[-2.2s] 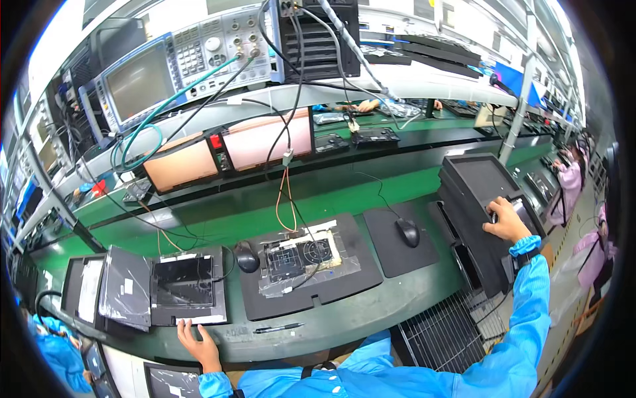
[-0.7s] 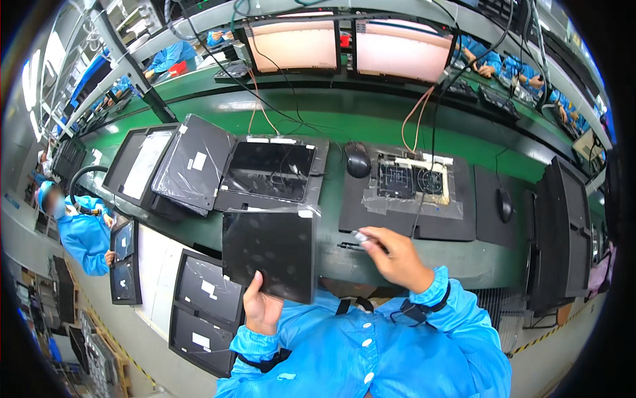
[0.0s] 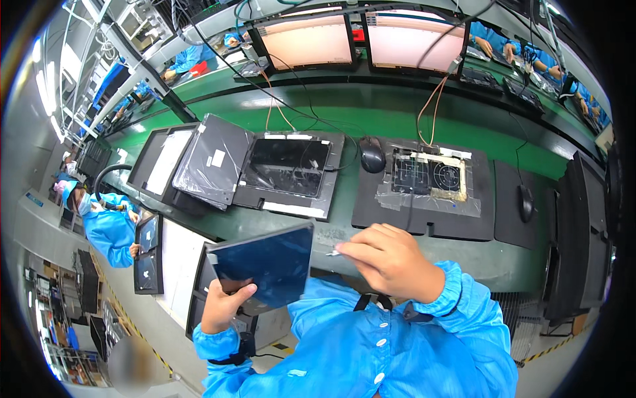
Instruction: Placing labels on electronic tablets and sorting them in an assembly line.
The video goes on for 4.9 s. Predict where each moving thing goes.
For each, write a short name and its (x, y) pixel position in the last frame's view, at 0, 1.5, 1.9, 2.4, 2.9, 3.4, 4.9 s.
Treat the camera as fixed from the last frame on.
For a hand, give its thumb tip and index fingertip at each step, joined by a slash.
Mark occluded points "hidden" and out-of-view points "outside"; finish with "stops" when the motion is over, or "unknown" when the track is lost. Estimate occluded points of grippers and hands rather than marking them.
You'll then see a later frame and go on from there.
film-wrapped black tablet: (263, 268) (368, 262) (448, 193) (436, 184) (436, 180) (434, 168) (434, 168)
left hand: (254, 287)/(252, 275) (349, 264)/(347, 249) (405, 230)/(389, 175) (410, 220)/(400, 178) (410, 215)/(400, 180) (325, 245)/(321, 235) (268, 323)/(248, 308)
right hand: (356, 261)/(344, 250) (419, 275)/(420, 267) (491, 207)/(483, 202) (471, 206)/(482, 197) (465, 223)/(474, 201) (387, 255)/(388, 242) (393, 245)/(393, 237)

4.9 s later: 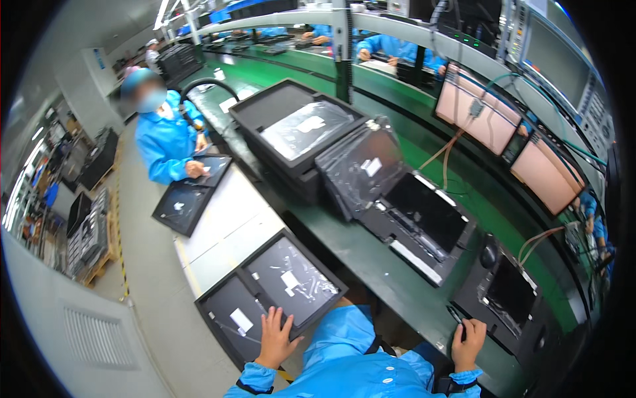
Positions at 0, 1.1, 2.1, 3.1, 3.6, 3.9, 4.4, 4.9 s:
stack of film-wrapped tablets: (362, 167) (360, 164) (360, 154) (360, 157) (359, 157) (352, 157) stops
film-wrapped gray-backed tablet: hidden hidden hidden hidden hidden (366, 166) (363, 175) (338, 192)
left hand: (301, 341)/(291, 318) (353, 177)/(328, 179) (352, 180)/(326, 173) (367, 200)/(326, 194) (357, 207)/(321, 194) (350, 213)/(322, 200) (357, 216)/(340, 202) (309, 245)/(290, 230)
right hand: (461, 329)/(466, 323) (392, 119)/(386, 131) (399, 125)/(381, 126) (393, 124)/(385, 136) (395, 130)/(397, 133) (395, 171)/(397, 160) (366, 169)/(359, 147) (368, 187)/(368, 174)

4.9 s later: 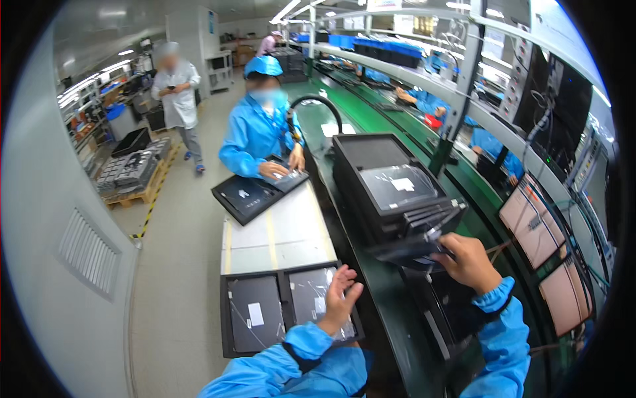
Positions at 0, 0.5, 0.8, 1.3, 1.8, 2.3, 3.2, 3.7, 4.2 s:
film-wrapped gray-backed tablet: (409, 251) (334, 311) (323, 320) (323, 327) (332, 341) (380, 305) (454, 245) (309, 304) (309, 304)
left hand: (361, 285)/(348, 265) (315, 313)/(318, 304) (304, 321)/(307, 311) (307, 326)/(311, 317) (316, 337)/(319, 326) (352, 320)/(353, 301) (334, 334)/(338, 329) (335, 331)/(341, 328) (402, 279)/(388, 253)
right hand: (436, 256)/(442, 246) (359, 287)/(359, 286) (353, 291)/(363, 280) (319, 306)/(322, 290) (337, 311)/(344, 293) (398, 300)/(396, 294) (447, 230)/(440, 223) (446, 265)/(447, 257) outside

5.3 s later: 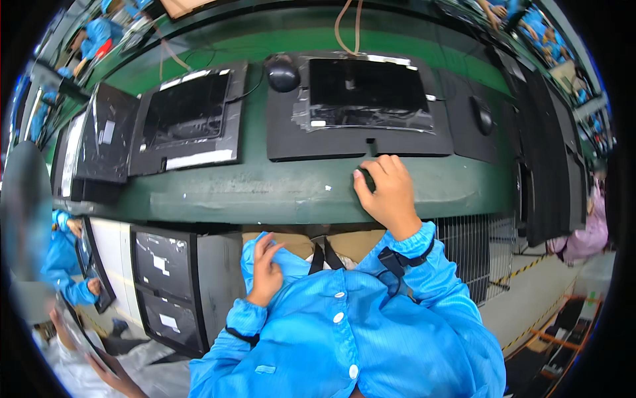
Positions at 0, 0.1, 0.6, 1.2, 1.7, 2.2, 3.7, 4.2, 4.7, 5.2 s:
film-wrapped black tablet: hidden hidden hidden hidden hidden hidden (518, 54) (518, 54) (471, 52) (462, 43)
black foam tray: hidden hidden hidden hidden hidden hidden (539, 61) (539, 61) (495, 55) (486, 47)
black pen: hidden hidden hidden hidden hidden hidden (348, 143) (326, 179) stops
left hand: (274, 264)/(284, 244) (265, 277)/(272, 257) (262, 281)/(253, 270) (253, 313)/(243, 306) (269, 324)/(258, 317) (268, 313)/(256, 303) (235, 203)/(233, 174) (306, 185)/(293, 150) (299, 191)/(290, 157) (295, 193)/(289, 160)
right hand: (360, 175)/(365, 169) (357, 183)/(361, 177) (301, 234)/(302, 233) (318, 249)/(323, 245) (315, 231)/(319, 228) (312, 229)/(315, 227) (359, 173)/(339, 157) (370, 189)/(368, 169) (484, 68)/(485, 76) (479, 60)/(476, 65)

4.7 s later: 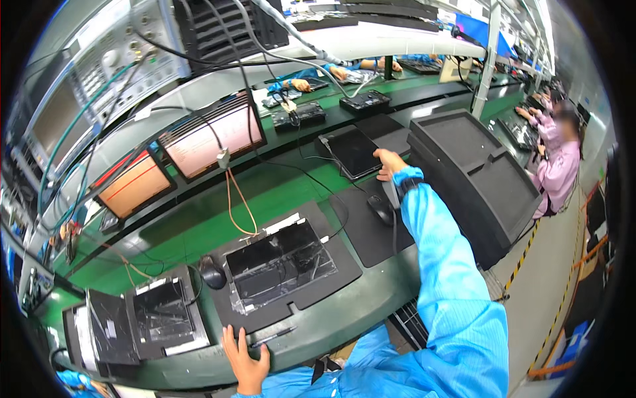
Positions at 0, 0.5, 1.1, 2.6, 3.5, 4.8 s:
film-wrapped black tablet: (162, 311) (162, 311) (162, 311) (161, 312) (122, 321) (110, 322)
film-wrapped black tablet: (353, 151) (344, 146) (378, 104) hidden hidden hidden
black foam tray: (370, 143) (363, 139) (420, 103) (478, 164) stops
left hand: (263, 349)/(244, 330) (259, 352)/(243, 334) (259, 347)/(241, 331) (195, 337)/(168, 320) (119, 334)/(110, 328) (122, 330)/(114, 325)
right hand: (372, 154)/(380, 156) (368, 146)/(369, 151) (404, 109)/(405, 112) (198, 301)/(195, 293) (186, 281)/(170, 259) (211, 284)/(204, 261)

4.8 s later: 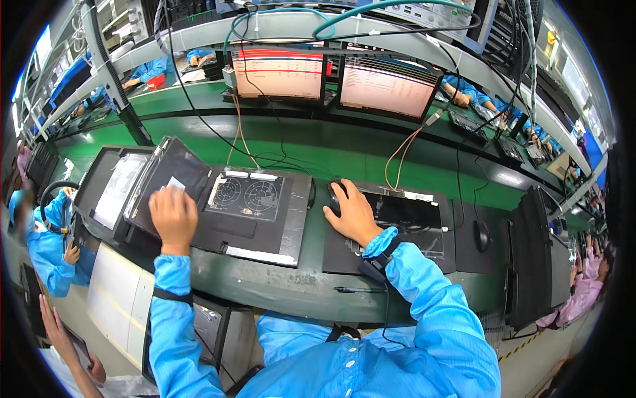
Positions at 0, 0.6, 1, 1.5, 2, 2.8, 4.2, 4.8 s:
film-wrapped gray-backed tablet: (68, 343) (68, 343) (68, 343) (68, 343) (68, 343) (68, 343) (68, 343) (230, 213)
film-wrapped black tablet: hidden (565, 221) (558, 217) (413, 277) (230, 303) (268, 269) (232, 284) (181, 317)
black USB cable: hidden hidden hidden hidden hidden (338, 274) (195, 359) (195, 359)
left hand: (186, 201)/(182, 192) (286, 252)/(283, 242) (295, 264)/(291, 254) (325, 273)/(353, 280) (235, 319)/(239, 305) (221, 209)/(233, 203) (246, 300)/(244, 283) (195, 343)/(196, 320)
right hand: (328, 209)/(337, 184) (526, 227)/(536, 215) (546, 227)/(552, 219) (441, 321)/(442, 319) (315, 210)/(314, 201) (327, 276)/(325, 266) (284, 191)/(286, 184) (272, 187)/(270, 192)

